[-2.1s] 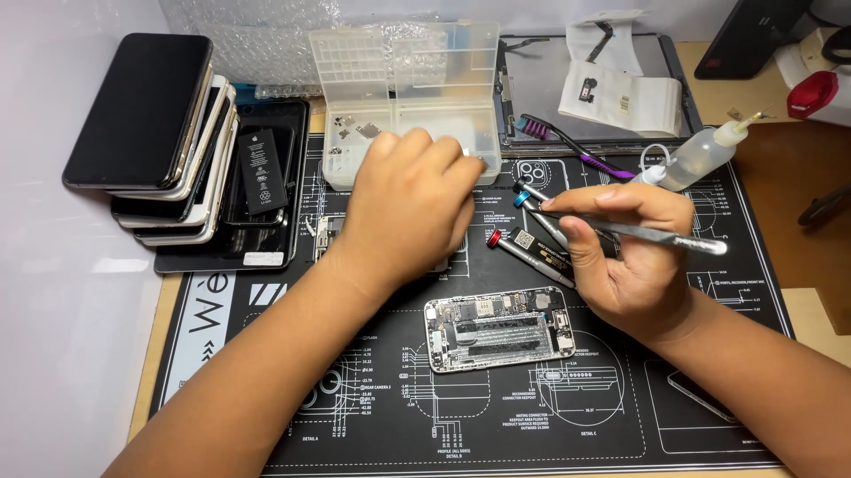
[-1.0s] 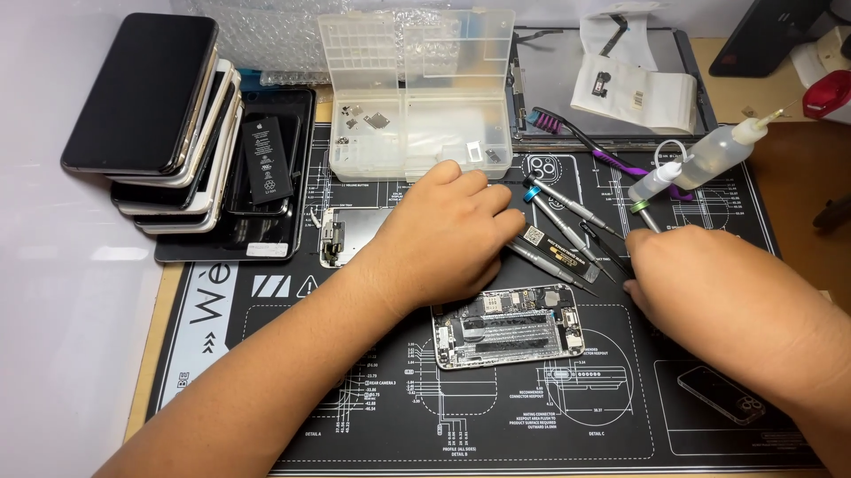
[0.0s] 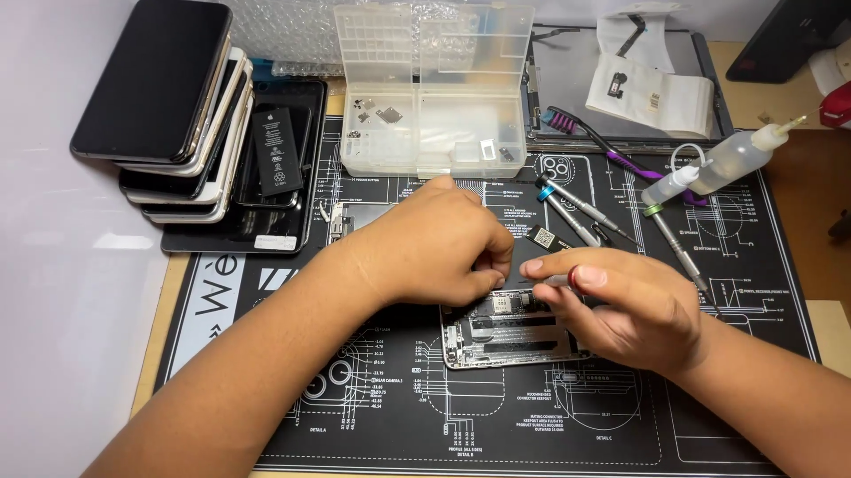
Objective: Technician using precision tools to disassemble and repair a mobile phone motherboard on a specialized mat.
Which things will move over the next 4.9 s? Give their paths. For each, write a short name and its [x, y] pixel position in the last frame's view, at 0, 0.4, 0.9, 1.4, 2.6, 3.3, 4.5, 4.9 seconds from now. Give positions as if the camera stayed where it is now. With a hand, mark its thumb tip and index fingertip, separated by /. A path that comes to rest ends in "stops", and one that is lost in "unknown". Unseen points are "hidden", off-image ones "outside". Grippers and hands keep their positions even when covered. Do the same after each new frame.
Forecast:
red-capped precision screwdriver: [558, 279] [547, 276] [543, 275] [542, 275] [543, 273] [532, 276] [552, 266] [558, 252]
left hand: [495, 274]/[492, 283] [498, 277]/[483, 287] [501, 275]/[482, 288] [499, 276]/[483, 288] [494, 281]/[478, 291] [493, 280]/[475, 289] [499, 275]/[481, 287] [506, 297]/[482, 289]
right hand: [546, 296]/[580, 271] [536, 296]/[574, 256] [528, 294]/[566, 261] [527, 295]/[566, 262] [518, 292]/[554, 264] [524, 293]/[536, 263] [541, 290]/[588, 244] [543, 277]/[596, 227]

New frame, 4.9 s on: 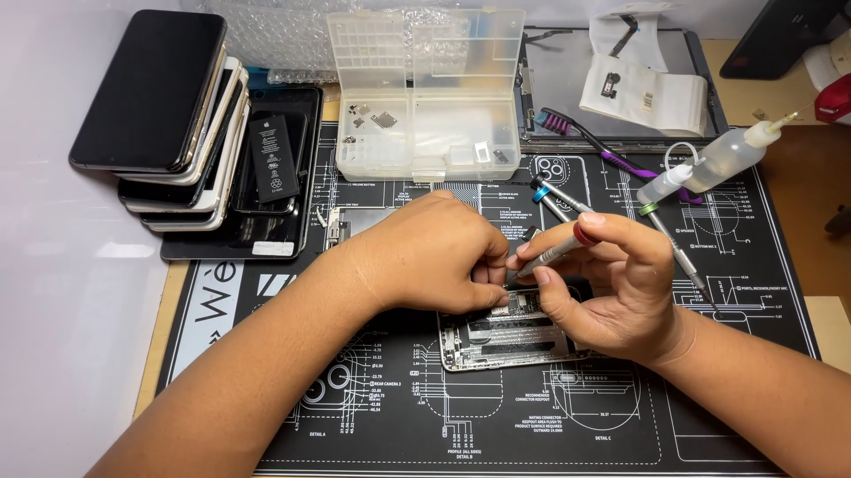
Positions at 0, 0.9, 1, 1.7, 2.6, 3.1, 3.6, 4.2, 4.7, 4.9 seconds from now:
red-capped precision screwdriver: [551, 255] [618, 235] [618, 234] [603, 235] [588, 263] [559, 278] [564, 270] [559, 287] [528, 289] [524, 288]
opened phone chassis with motherboard: [513, 329] [513, 329] [513, 329] [513, 329] [513, 329] [513, 329] [510, 330] [534, 332] [549, 334] [548, 335]
left hand: [504, 299]/[481, 291] [476, 139]/[469, 157] [470, 144]/[468, 157] [462, 152]/[480, 144] [494, 257]/[498, 260] [480, 286]/[478, 294] [422, 292]/[455, 298] [451, 335]/[487, 294] [472, 334]/[479, 300] [471, 334]/[482, 302]
right hand: [540, 279]/[590, 229] [594, 251]/[687, 220] [592, 252]/[688, 216] [581, 253]/[665, 212] [566, 280]/[637, 242] [549, 290]/[602, 254] [547, 286]/[615, 254] [545, 302]/[610, 269] [517, 308]/[551, 275] [515, 306]/[547, 269]

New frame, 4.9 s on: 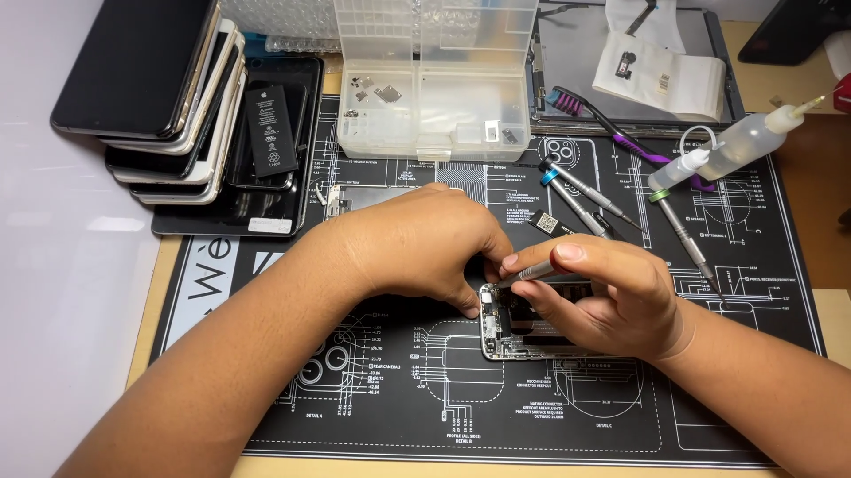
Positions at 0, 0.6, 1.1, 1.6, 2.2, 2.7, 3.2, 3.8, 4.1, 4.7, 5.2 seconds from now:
red-capped precision screwdriver: [535, 272] [518, 279] [508, 279] [513, 283] [523, 277] [526, 278] [523, 281] [533, 271] [557, 265] [577, 255] [557, 344]
left hand: [475, 319]/[487, 287] [476, 317]/[488, 291] [474, 315]/[489, 291] [474, 319]/[477, 285] [476, 317]/[489, 282] [476, 317]/[484, 289] [477, 318]/[489, 287] [477, 315]/[482, 289] [475, 309]/[494, 285] [495, 287]/[493, 284] [510, 230]/[507, 231]
right hand: [524, 291]/[562, 252] [506, 294]/[542, 268] [508, 289]/[527, 265] [506, 313]/[537, 276] [514, 303]/[555, 262] [531, 289]/[556, 263] [512, 297]/[553, 271] [526, 293]/[562, 248] [540, 285]/[605, 244] [559, 269]/[641, 235] [521, 315]/[508, 293]

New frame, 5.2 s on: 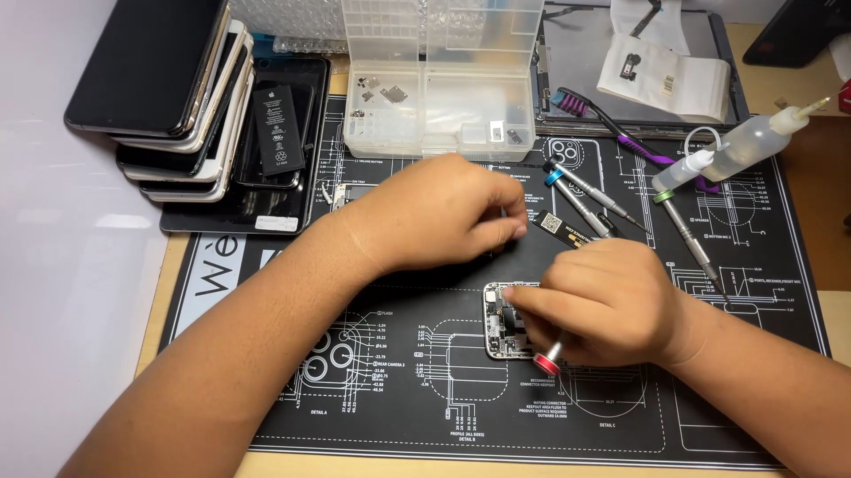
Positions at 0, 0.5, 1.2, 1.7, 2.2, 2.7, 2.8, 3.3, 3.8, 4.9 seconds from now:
red-capped precision screwdriver: [560, 343] [543, 327] [539, 329] [537, 328] [543, 311] [602, 240] [604, 238] [597, 257] [593, 262] [591, 265]
small metal bracket: hidden hidden hidden hidden [497, 274] [560, 198] [558, 196] [446, 124] [452, 122] hidden
left hand: [513, 229]/[510, 231] [516, 203]/[510, 203] [515, 208]/[508, 205] [513, 205]/[507, 205] [521, 205]/[517, 202] [550, 203]/[555, 197] [548, 204]/[547, 198] [444, 111]/[431, 118] [451, 109]/[440, 120] [474, 124]/[477, 120]
right hand: [525, 313]/[512, 292] [500, 305]/[491, 290] [494, 305]/[492, 290] [492, 304]/[495, 294] [505, 282]/[505, 275] [564, 202]/[560, 212] [562, 202]/[559, 215] [555, 219]/[542, 212] [549, 227]/[537, 218] [545, 231]/[533, 220]

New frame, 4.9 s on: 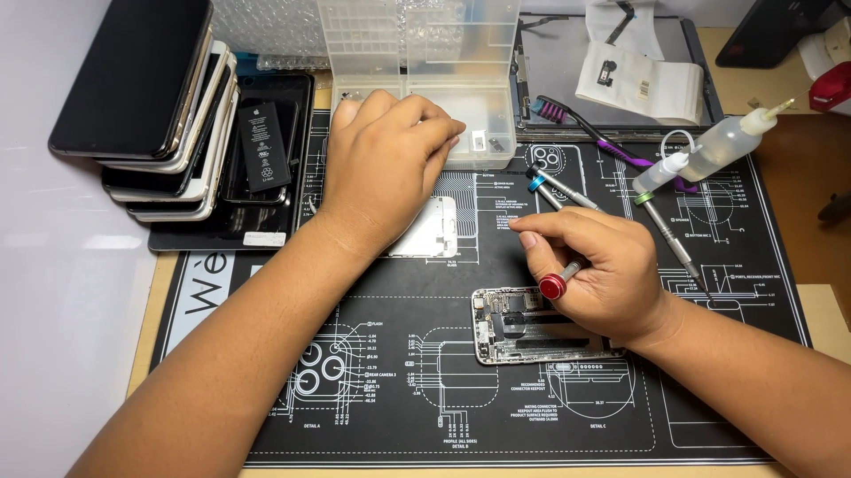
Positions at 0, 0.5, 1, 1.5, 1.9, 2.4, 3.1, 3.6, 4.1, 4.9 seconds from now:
red-capped precision screwdriver: [573, 268] [573, 269] [560, 287] [534, 321] [539, 302] [531, 309] [517, 304] [517, 308] [521, 319] [513, 299]
right hand: [527, 236]/[515, 226] [529, 227]/[513, 230] [510, 257]/[498, 244] [502, 297]/[503, 299] [502, 303]/[505, 308] [498, 310]/[500, 310] [503, 306]/[501, 309] [502, 311]/[503, 309] [510, 320]/[489, 311] [510, 304]/[485, 310]

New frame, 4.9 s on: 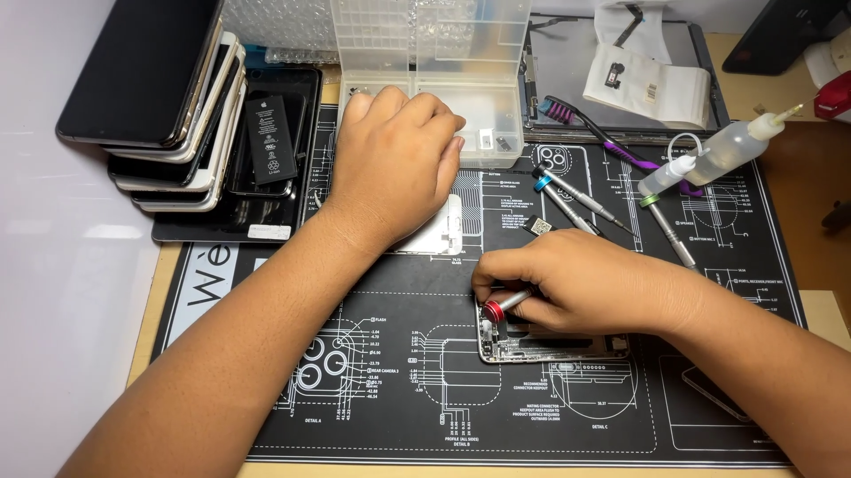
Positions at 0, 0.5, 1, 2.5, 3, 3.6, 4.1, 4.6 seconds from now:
red-capped precision screwdriver: [519, 297] [536, 302] [524, 312] [607, 240] [590, 247] [591, 247] [583, 208] [622, 198]
small phone camera module: hidden hidden hidden [531, 161] [430, 105] [440, 122] stops
left hand: [458, 139]/[459, 125] [460, 136]/[460, 125] [461, 138]/[461, 125] [520, 168]/[508, 163] [422, 102]/[405, 114] [430, 115]/[420, 127] [511, 291]/[493, 250] [502, 373]/[502, 278]
right hand: [515, 302]/[490, 307] [508, 305]/[493, 294] [514, 305]/[475, 296] [554, 199]/[572, 170] [544, 216]/[541, 211] [543, 214]/[537, 213] [575, 203]/[562, 207] [625, 215]/[629, 211]

